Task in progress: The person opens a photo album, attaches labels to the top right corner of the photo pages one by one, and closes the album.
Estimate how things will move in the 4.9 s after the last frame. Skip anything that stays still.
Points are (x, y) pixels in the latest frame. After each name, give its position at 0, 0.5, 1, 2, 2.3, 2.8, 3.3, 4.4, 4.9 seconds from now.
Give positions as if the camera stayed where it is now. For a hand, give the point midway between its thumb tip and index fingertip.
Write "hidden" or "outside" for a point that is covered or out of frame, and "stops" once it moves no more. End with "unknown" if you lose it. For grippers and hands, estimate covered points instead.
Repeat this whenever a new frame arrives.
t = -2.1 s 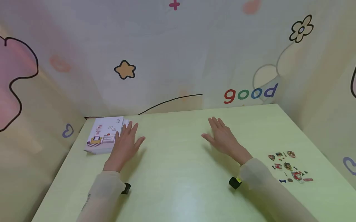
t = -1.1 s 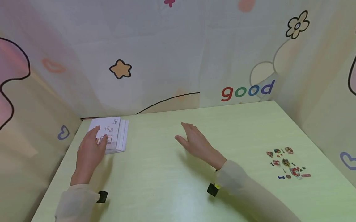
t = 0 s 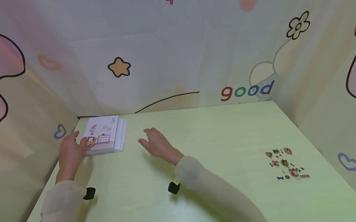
white photo album: (104, 134) (104, 134) (106, 134) (118, 139) (121, 141) (130, 146) (139, 152) (157, 161) (165, 162)
left hand: (89, 133) (88, 139) (94, 139) (107, 143) (111, 146) (118, 151) (128, 161) (146, 171) (153, 172)
right hand: (146, 134) (138, 136) (135, 138) (137, 145) (141, 146) (149, 153) (159, 159) (177, 168) (183, 172)

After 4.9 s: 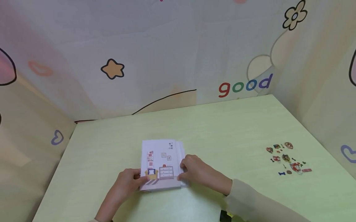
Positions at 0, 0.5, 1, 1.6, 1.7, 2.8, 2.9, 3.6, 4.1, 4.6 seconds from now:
white photo album: (162, 164) (172, 167) (181, 167) (187, 167) (189, 167) (202, 167) (202, 167) (205, 164) stops
left hand: (152, 173) (161, 174) (170, 174) (176, 171) (177, 169) (190, 168) (190, 168) (196, 168) (208, 171) (219, 168)
right hand: (183, 172) (191, 174) (199, 176) (205, 176) (207, 176) (219, 172) (219, 171) (220, 166) (217, 152) (215, 141)

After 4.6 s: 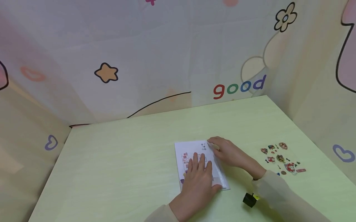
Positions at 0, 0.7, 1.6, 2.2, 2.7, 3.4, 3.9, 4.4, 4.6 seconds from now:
white photo album: (200, 166) (201, 166) (200, 165) (199, 164) (198, 165) (197, 167) (196, 168) (193, 169) (191, 169)
left hand: (214, 170) (217, 173) (219, 174) (214, 171) (205, 168) (193, 168) (185, 168) (172, 169) (168, 170)
right hand: (210, 143) (208, 142) (208, 140) (205, 141) (203, 142) (200, 144) stops

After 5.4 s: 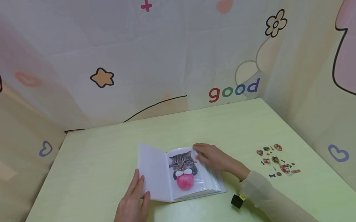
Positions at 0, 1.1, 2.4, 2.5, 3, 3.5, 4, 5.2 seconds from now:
left hand: (151, 179) (147, 188) (151, 198) (151, 198) (150, 198) (152, 190) (166, 177) (209, 170)
right hand: (196, 148) (198, 148) (198, 149) (198, 149) (198, 149) (200, 148) (209, 146) (246, 152)

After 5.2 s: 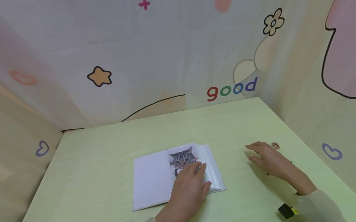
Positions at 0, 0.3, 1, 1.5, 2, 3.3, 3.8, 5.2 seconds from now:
clear sticker sheet: (275, 160) (275, 160) (272, 160) (267, 164) (265, 165) stops
small shield-shaped sticker: (257, 151) (257, 151) hidden hidden hidden (246, 156) stops
left hand: (207, 169) (214, 169) (225, 169) (231, 167) (236, 167) (246, 160) stops
right hand: (244, 150) (251, 151) (251, 152) (244, 156) (241, 157) (241, 156) (240, 156) (244, 152)

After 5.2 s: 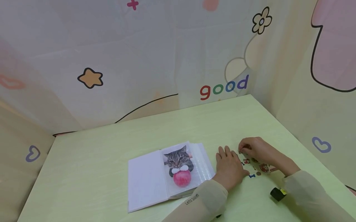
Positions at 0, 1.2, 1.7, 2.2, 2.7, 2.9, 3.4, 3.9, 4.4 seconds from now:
small shield-shaped sticker: (240, 152) (240, 149) (234, 145) (217, 143) (197, 145) (192, 146) (187, 144) (185, 145) (184, 146)
left hand: (239, 158) (229, 157) (199, 155) (179, 155) (176, 158) (177, 159) (179, 162) (183, 166) (183, 166)
right hand: (238, 148) (237, 145) (231, 142) (216, 141) (198, 142) (193, 142) (189, 141) (186, 140) (185, 142)

